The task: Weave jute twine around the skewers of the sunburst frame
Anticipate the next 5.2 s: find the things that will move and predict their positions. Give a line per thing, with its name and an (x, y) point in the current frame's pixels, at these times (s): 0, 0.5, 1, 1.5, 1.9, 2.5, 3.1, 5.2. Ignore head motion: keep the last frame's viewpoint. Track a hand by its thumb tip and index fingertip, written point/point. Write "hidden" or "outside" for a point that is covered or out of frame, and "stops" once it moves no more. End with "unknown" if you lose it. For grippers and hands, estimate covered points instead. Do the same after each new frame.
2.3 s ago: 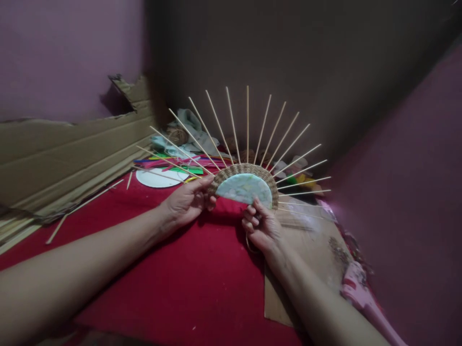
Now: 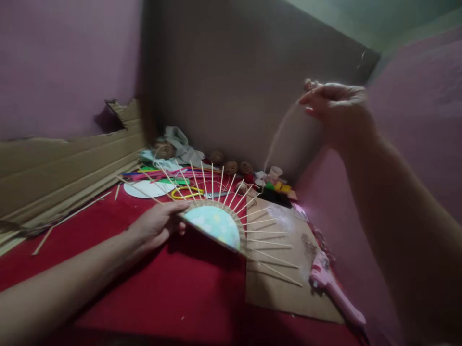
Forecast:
sunburst skewer frame: (215, 223) (207, 236) (218, 223) (216, 231) stops
jute twine strand: (282, 125) (282, 127) (284, 133) (209, 256) (192, 226) (205, 201) (163, 239) (198, 264)
pink hot glue gun: (331, 285) (331, 285) (331, 285) (331, 285) (331, 285) (331, 285) (331, 285) (231, 258)
left hand: (191, 206)/(191, 205) (179, 226)/(185, 223) (188, 225)/(195, 221) (171, 246)/(179, 245) (193, 225)/(194, 213) (167, 217)/(165, 224) (160, 237)/(164, 240) (158, 234)/(158, 237)

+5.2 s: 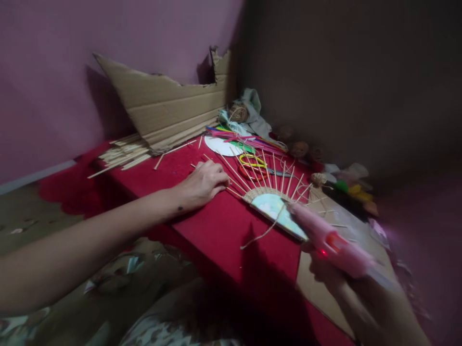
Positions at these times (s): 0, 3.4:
pink hot glue gun: (334, 245) (266, 206)
left hand: (226, 186)/(224, 189) (184, 162)/(192, 150)
right hand: (314, 251)/(299, 212) (250, 216)/(251, 222)

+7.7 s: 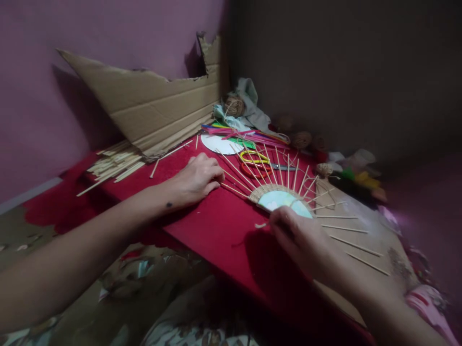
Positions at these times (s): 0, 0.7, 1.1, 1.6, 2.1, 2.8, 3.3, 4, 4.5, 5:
jute twine strand: (266, 224) (231, 184) (230, 184) (229, 182) (230, 183) (232, 184) (232, 185) (231, 187) (231, 188) (242, 185)
left hand: (220, 182)/(219, 186) (223, 180)/(220, 183) (223, 182)/(222, 184) (222, 182)/(223, 186) stops
right hand: (274, 223)/(271, 230) (237, 183)/(232, 185) (235, 183)/(231, 186) (232, 183)/(229, 185) (232, 183)/(228, 185) (240, 185)/(230, 188) (240, 189)/(232, 191) (236, 190)/(232, 193) (236, 190)/(232, 193) (256, 184)/(251, 185)

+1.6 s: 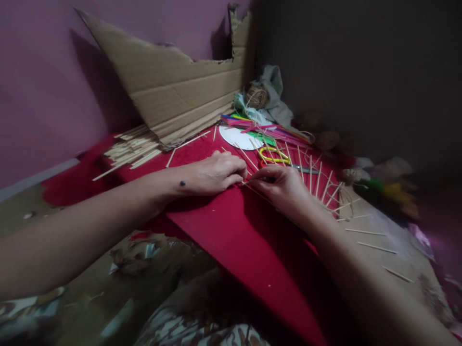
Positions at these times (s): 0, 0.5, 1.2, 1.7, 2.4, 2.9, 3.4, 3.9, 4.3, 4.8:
sunburst skewer frame: (309, 183) (309, 183) (309, 183) (309, 183) (309, 183) (309, 183) (309, 183) (323, 221) (320, 215) (308, 216)
jute twine strand: (247, 180) (247, 181) (249, 182) (250, 183) (249, 185) (248, 186) (262, 185) (279, 178) (241, 153) (242, 158)
left hand: (241, 179)/(240, 184) (243, 184)/(241, 184) (246, 185)/(247, 184) (245, 185)/(245, 186) (247, 185)/(247, 186) (245, 184)/(243, 186) (248, 184)/(245, 186) (249, 188)/(249, 192) (247, 186)/(242, 195) (246, 188)/(245, 194)
right hand: (251, 182)/(247, 183) (251, 181)/(246, 183) (259, 185)/(247, 186) (259, 188)/(250, 189) (255, 189)/(249, 192) (255, 190)/(250, 192) (279, 185)/(273, 186) (309, 157)/(307, 160) (235, 124)/(231, 125) (235, 133)/(227, 138)

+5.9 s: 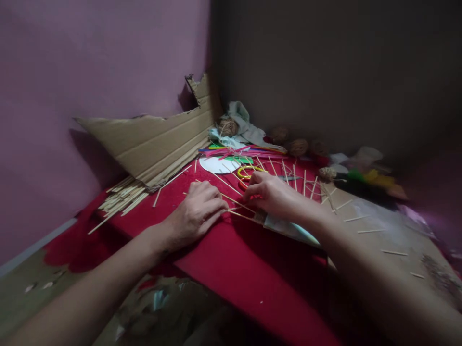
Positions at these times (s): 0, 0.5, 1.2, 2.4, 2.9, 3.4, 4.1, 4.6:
sunburst skewer frame: (292, 225) (292, 225) (292, 225) (292, 225) (292, 225) (292, 225) (292, 225) (288, 209)
jute twine strand: (237, 207) (234, 202) (233, 202) (235, 203) (234, 203) (246, 194) (245, 200) (246, 196)
left hand: (225, 209)/(225, 214) (226, 211)/(226, 213) (225, 212)/(223, 215) (222, 216)/(224, 221) (215, 226)/(226, 221) (217, 215)/(227, 215) (218, 207)/(214, 212) (254, 187)/(251, 191)
right hand: (251, 200)/(245, 205) (244, 190)/(241, 196) (240, 189)/(240, 196) (242, 191)/(240, 197) (244, 191)/(240, 197) (268, 177)/(262, 180) (252, 215)/(252, 219) (269, 211)/(265, 217)

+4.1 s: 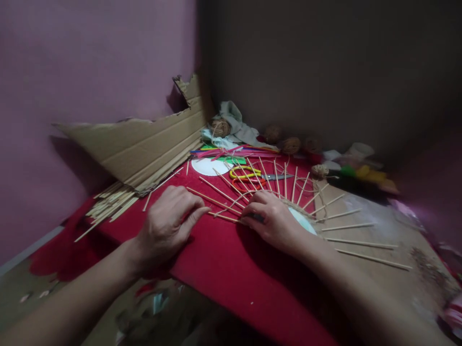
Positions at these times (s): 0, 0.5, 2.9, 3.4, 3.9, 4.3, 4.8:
sunburst skewer frame: (292, 213) (278, 209) (272, 215) stops
jute twine strand: (235, 202) (238, 196) (226, 198) stops
pink hot glue gun: (453, 313) (453, 313) (453, 313) (351, 232) (304, 196) (284, 197) (276, 199)
left hand: (206, 210)/(202, 215) (245, 188)/(244, 191) (233, 178)/(236, 181) stops
right hand: (243, 216)/(244, 220) (260, 211)/(256, 217) unknown

